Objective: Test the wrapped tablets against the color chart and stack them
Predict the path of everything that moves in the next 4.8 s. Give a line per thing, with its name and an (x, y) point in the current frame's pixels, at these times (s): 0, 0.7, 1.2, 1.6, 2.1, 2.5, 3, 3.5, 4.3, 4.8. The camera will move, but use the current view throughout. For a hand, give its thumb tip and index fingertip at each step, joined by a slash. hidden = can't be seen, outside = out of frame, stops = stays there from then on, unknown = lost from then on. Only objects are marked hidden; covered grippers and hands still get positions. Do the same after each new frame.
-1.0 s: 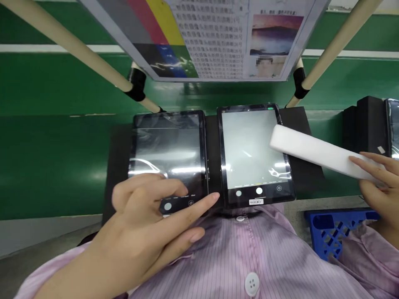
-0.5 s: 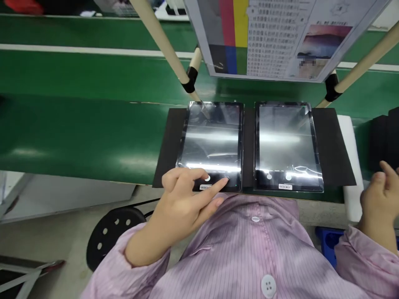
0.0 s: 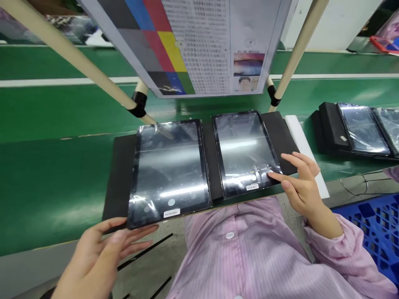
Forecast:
wrapped black tablet: (170, 172) (165, 168) (190, 132) (208, 119) (205, 106) (204, 106) (173, 134) (185, 160) (141, 181) (141, 181)
wrapped black tablet: (246, 153) (246, 153) (246, 153) (246, 153) (246, 153) (246, 153) (246, 153) (246, 153) (246, 153) (254, 150)
left hand: (125, 227)/(124, 225) (122, 190)/(127, 180) (120, 188)/(133, 156) (194, 185)/(141, 142) (216, 181)/(118, 157) (220, 185)/(127, 153) (109, 198)/(109, 165) (133, 201)/(125, 177) (209, 189)/(201, 159) (248, 183)/(224, 148)
right hand: (286, 180)/(269, 176) (245, 171)/(231, 166) (249, 147)/(240, 129) (251, 133)/(241, 129) (249, 136)/(231, 130) (249, 136)/(230, 136) (244, 162)/(240, 118) (236, 155)/(244, 55) unknown

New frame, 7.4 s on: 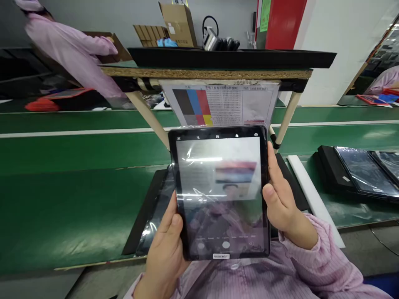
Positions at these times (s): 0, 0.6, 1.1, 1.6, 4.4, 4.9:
white foam strip: (314, 198) (314, 198) (314, 198) (314, 198) (309, 181) (289, 180)
wrapped black tablet: (221, 193) (248, 190) (248, 190) (248, 190) hidden hidden
left hand: (177, 208)/(173, 189) (207, 206)/(196, 177) (171, 203)/(179, 196) (178, 204)/(187, 199) (245, 223)/(248, 218) (248, 214)/(244, 197)
right hand: (262, 182)/(262, 143) (266, 165)/(256, 154) (265, 180)/(253, 175) (270, 182)/(259, 185) (319, 205)/(319, 190) unknown

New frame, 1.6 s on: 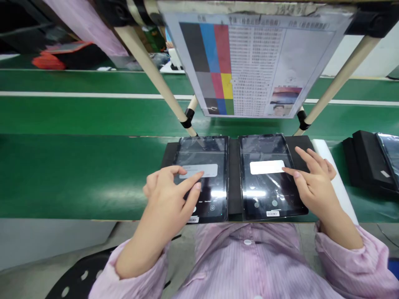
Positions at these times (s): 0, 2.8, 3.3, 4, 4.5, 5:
white foam strip: (335, 179) (335, 171) (310, 167) (270, 160) (275, 161) (283, 159)
left hand: (194, 182)/(202, 177) (264, 210)/(266, 204) (266, 200)/(262, 181) (207, 222)/(214, 208) (212, 219)/(214, 206) (251, 218)/(253, 202)
right hand: (296, 170)/(281, 171) (340, 198)/(343, 182) unknown

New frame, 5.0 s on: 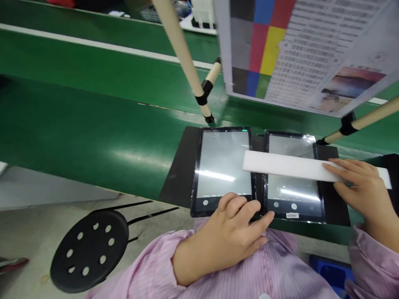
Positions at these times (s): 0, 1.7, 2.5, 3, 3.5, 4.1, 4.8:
white foam strip: (315, 169) (377, 188) outside stops
wrapped black tablet: (224, 170) (224, 170) (223, 170) (220, 167) (266, 143) (292, 133) (257, 161)
left hand: (266, 234)/(271, 216) (238, 219)/(243, 203) (185, 195)/(189, 193) (188, 179)/(194, 162) (191, 196)/(195, 158) (259, 209)/(200, 157) (202, 186)/(202, 158)
right hand: (335, 175)/(323, 166) (353, 218)/(367, 203) (358, 240)/(333, 212) (289, 203)/(280, 184) (345, 206)/(289, 172) (357, 185)/(283, 153) (380, 246)/(357, 145)

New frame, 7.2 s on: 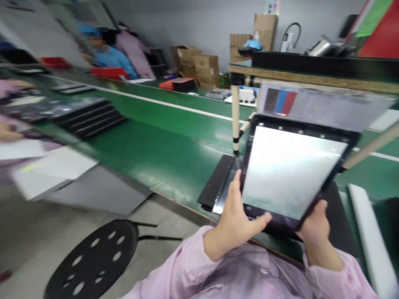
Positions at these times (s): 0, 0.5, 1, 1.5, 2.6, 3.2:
wrapped black tablet: (293, 173) (287, 168) (286, 167) (277, 184) (295, 203) (295, 203)
left hand: (268, 215)/(238, 171) (267, 210)/(237, 169) (271, 215)/(237, 169) (239, 186)/(239, 172) (255, 196)/(257, 176) (240, 189)/(242, 185)
right hand: (318, 197)/(293, 185) (322, 194)/(291, 182) (321, 195)/(286, 179) (341, 215)/(340, 169) (303, 197)/(291, 193) (325, 207)/(310, 203)

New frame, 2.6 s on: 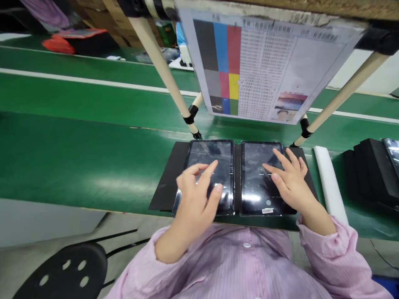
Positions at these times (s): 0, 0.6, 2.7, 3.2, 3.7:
white foam strip: (330, 184) (330, 184) (330, 184) (330, 184) (336, 191)
wrapped black tablet: (209, 176) (209, 176) outside outside hidden
wrapped black tablet: (265, 178) (265, 178) outside outside hidden
black foam tray: (238, 179) (238, 179) outside outside hidden
left hand: (217, 185)/(216, 161) (201, 180)/(206, 173) (392, 169)/(373, 171) (317, 231)/(316, 230) (233, 206)/(240, 198)
right hand: (271, 171)/(261, 168) (293, 175)/(280, 173) unknown

